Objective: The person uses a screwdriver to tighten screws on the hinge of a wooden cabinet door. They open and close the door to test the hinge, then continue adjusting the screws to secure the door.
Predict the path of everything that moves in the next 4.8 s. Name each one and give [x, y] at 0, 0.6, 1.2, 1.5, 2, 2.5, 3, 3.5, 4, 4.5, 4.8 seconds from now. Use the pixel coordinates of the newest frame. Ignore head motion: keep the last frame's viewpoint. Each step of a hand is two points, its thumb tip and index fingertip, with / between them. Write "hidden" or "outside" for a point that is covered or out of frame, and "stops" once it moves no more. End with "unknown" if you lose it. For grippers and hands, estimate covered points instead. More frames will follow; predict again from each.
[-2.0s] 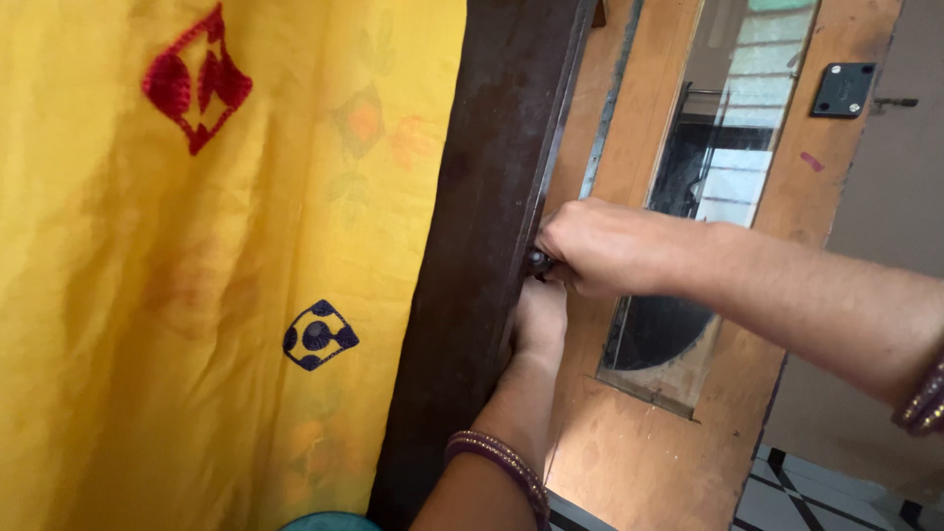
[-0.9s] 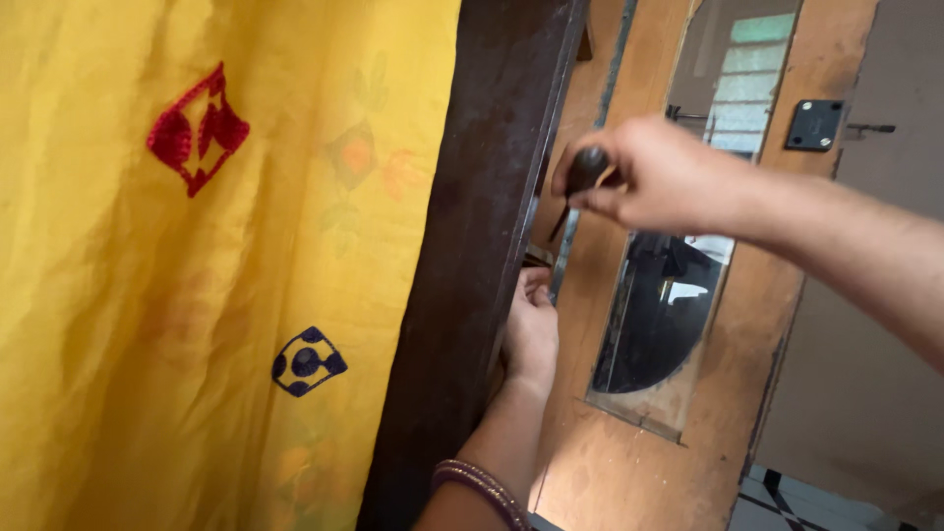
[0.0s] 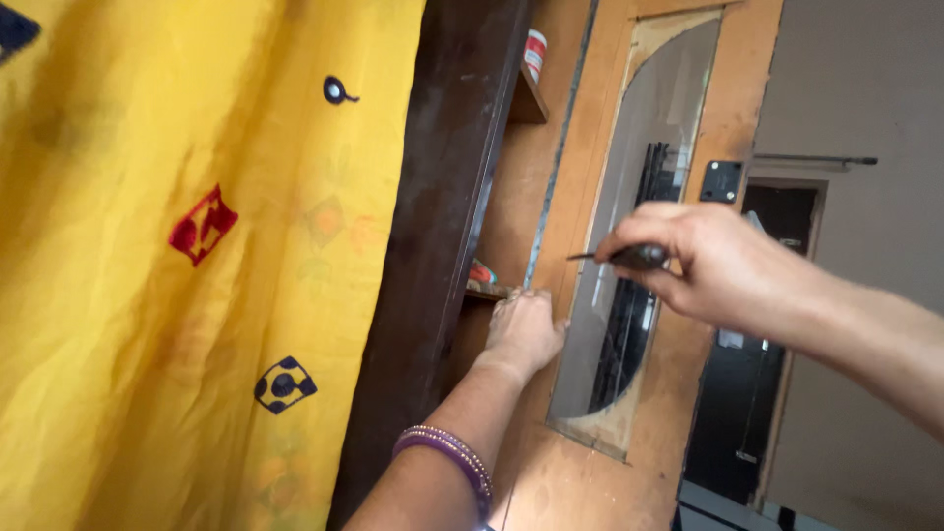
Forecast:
long dark-handled screwdriver: [622, 257] [640, 261] [577, 205] [550, 186] [537, 118] [557, 99] [587, 85] outside outside [724, 14] outside
wooden cabinet door with glass panel: [643, 251] [643, 251] [643, 251] [643, 251] [643, 251] [643, 251] [643, 251] [643, 251] [643, 251] [579, 180] [574, 158]
left hand: [566, 323]/[544, 299] [507, 271]/[508, 269] [498, 263]/[495, 260] [496, 306]/[491, 303] [551, 277]/[524, 249] [570, 250]/[530, 238] [574, 251]/[534, 246] [591, 189]/[538, 160] [667, 117]/[615, 65] [658, 79]/[617, 47] [681, 33]/[610, 29]
right hand: [613, 279]/[598, 260] [638, 273]/[626, 258] [572, 200]/[573, 196] [542, 177]/[544, 177] [529, 115]/[530, 118] [544, 104]/[554, 110] [581, 84]/[578, 88] outside outside outside outside

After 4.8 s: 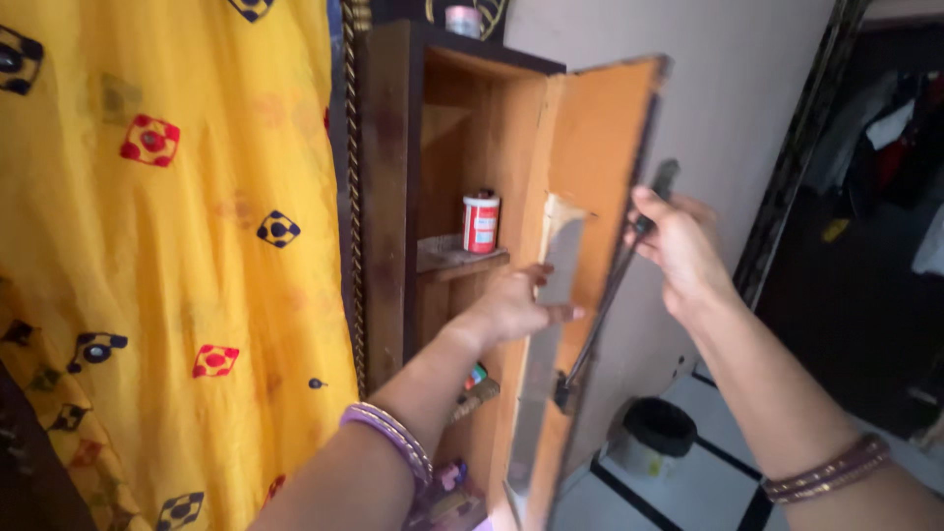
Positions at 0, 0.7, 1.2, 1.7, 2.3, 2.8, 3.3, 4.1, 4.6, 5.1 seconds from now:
long dark-handled screwdriver: [630, 254] [579, 281] [558, 329] [529, 296] [518, 272] [521, 293] [557, 290] [537, 312] [530, 287] [234, 304]
wooden cabinet door with glass panel: [561, 332] [484, 306] [473, 295] [456, 292] [460, 286] [476, 275] stops
left hand: [578, 316]/[547, 270] [441, 273]/[419, 264] [408, 251]/[416, 250] [450, 239]/[453, 233] [466, 233]/[478, 199] [467, 235]/[480, 199] [471, 250]/[484, 201] [453, 289]/[478, 225] [446, 281]/[465, 241] outside/[4, 243]
right hand: [640, 191]/[636, 209] [577, 227]/[577, 251] [543, 289]/[549, 304] [532, 307]/[523, 289] [516, 283]/[536, 227] [516, 306]/[529, 250] [549, 303]/[535, 302] [528, 322]/[535, 282] [507, 281]/[507, 283] [207, 336]/[209, 325]

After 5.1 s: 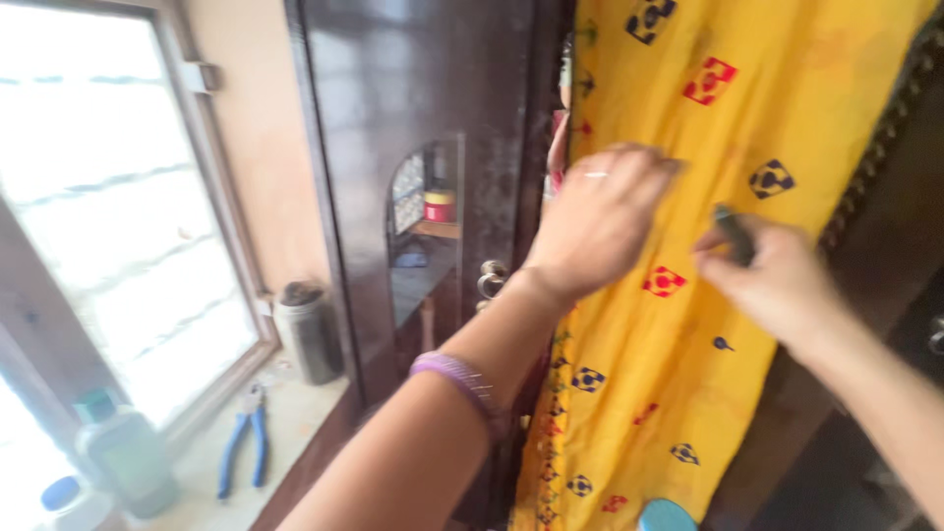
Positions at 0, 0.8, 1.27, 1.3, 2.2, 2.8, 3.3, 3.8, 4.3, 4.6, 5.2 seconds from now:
long dark-handled screwdriver: [737, 243] [518, 311] [515, 303] [515, 303] [496, 317] [461, 350] [522, 352] [695, 339] [911, 376] outside outside
wooden cabinet door with glass panel: [922, 398] [922, 398] [922, 398] [922, 398] [922, 398] [922, 398] [922, 398] [922, 398] [922, 398] outside outside
left hand: [638, 210]/[677, 163] [330, 198]/[319, 176] [327, 209]/[315, 188] [327, 210]/[315, 188] [347, 278]/[334, 262] [347, 285]/[333, 274] [424, 346]/[419, 352] [648, 324]/[648, 315] [883, 312]/[918, 290] [890, 315]/outside outside
right hand: [705, 261]/[708, 253] [465, 298]/[474, 279] [468, 295]/[478, 279] [468, 296]/[478, 280] [445, 312]/[452, 303] [407, 352]/[417, 340] [453, 342]/[465, 335] [684, 338]/[689, 338] [909, 375]/[943, 346] [925, 382]/outside outside

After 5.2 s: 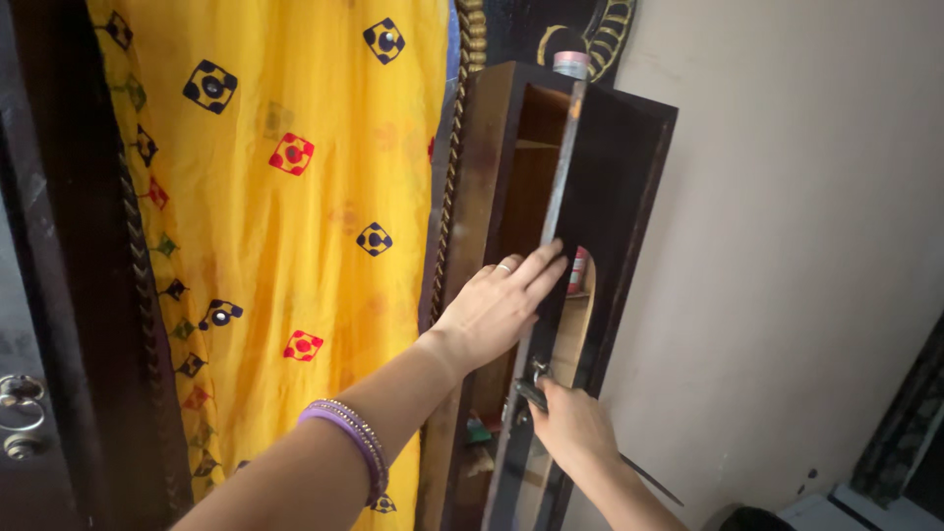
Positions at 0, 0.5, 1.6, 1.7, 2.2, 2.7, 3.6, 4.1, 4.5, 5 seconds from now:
long dark-handled screwdriver: [575, 425] [671, 373] [587, 266] [589, 265] [620, 278] [539, 315] [586, 302] [574, 302] [574, 307] [567, 302]
wooden cabinet door with glass panel: [568, 339] [613, 342] [597, 326] stops
left hand: [528, 322]/[557, 263] [598, 341]/[625, 271] [549, 338]/[551, 336] [563, 341]/[567, 338] [587, 363]/[593, 318] [609, 366]/[618, 346] [586, 318]/[596, 315] [567, 320]/[576, 303] [566, 322]/[572, 310] [561, 319]/[569, 313]
right hand: [533, 399]/[541, 390] [662, 374]/[669, 349] [567, 263]/[574, 267] [572, 266]/[578, 269] [615, 275]/[612, 278] [528, 316]/[538, 316] [552, 339]/[549, 319] [586, 338]/[590, 323] stops

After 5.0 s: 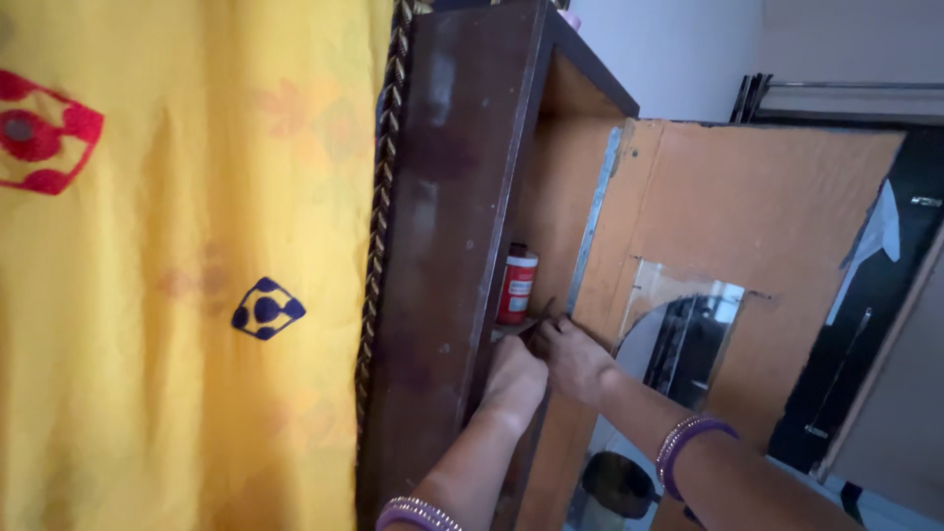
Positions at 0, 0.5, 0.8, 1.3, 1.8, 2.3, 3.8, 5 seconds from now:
long dark-handled screwdriver: [531, 332] [523, 338] [519, 335] [539, 329] [535, 308] [542, 319] [534, 322] [535, 329]
wooden cabinet door with glass panel: [671, 383] [671, 383] [671, 383] [678, 395] [669, 403] [675, 399] [663, 394] [661, 392]
left hand: [533, 356]/[531, 344] [525, 358]/[523, 346] [524, 364]/[522, 356] [527, 340]/[524, 340] [524, 332]/[520, 325] [524, 327]/[521, 329] [529, 353]/[512, 326] [523, 345]/[517, 343]
right hand: [560, 377]/[548, 357] [553, 392]/[553, 364] [563, 372]/[555, 356] [599, 333]/[572, 269] [611, 338]/[592, 293] [610, 343]/[590, 296] [602, 339]/[579, 293] [599, 341]/[579, 293]

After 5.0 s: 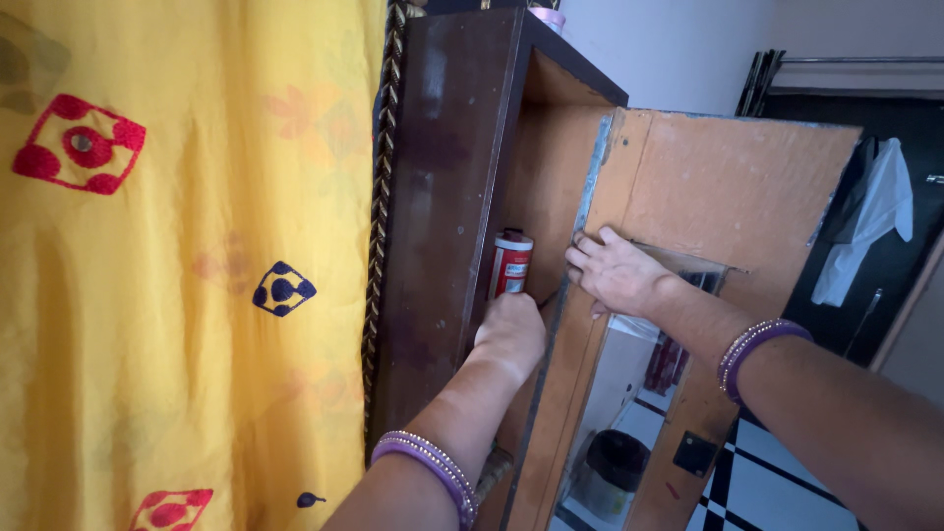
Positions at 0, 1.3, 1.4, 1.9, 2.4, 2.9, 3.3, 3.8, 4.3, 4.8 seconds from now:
long dark-handled screwdriver: [538, 307] [534, 310] [532, 309] [534, 313] [533, 310] [534, 313] [536, 315] [534, 316] [539, 311] [537, 327]
left hand: [527, 320]/[522, 319] [521, 326]/[515, 319] [521, 326]/[514, 320] [525, 324]/[516, 318] [514, 323]/[515, 322] [522, 328]/[517, 324] [521, 322]/[520, 321] [515, 321]/[517, 322] [528, 331]/[528, 335] [537, 346]/[535, 352]

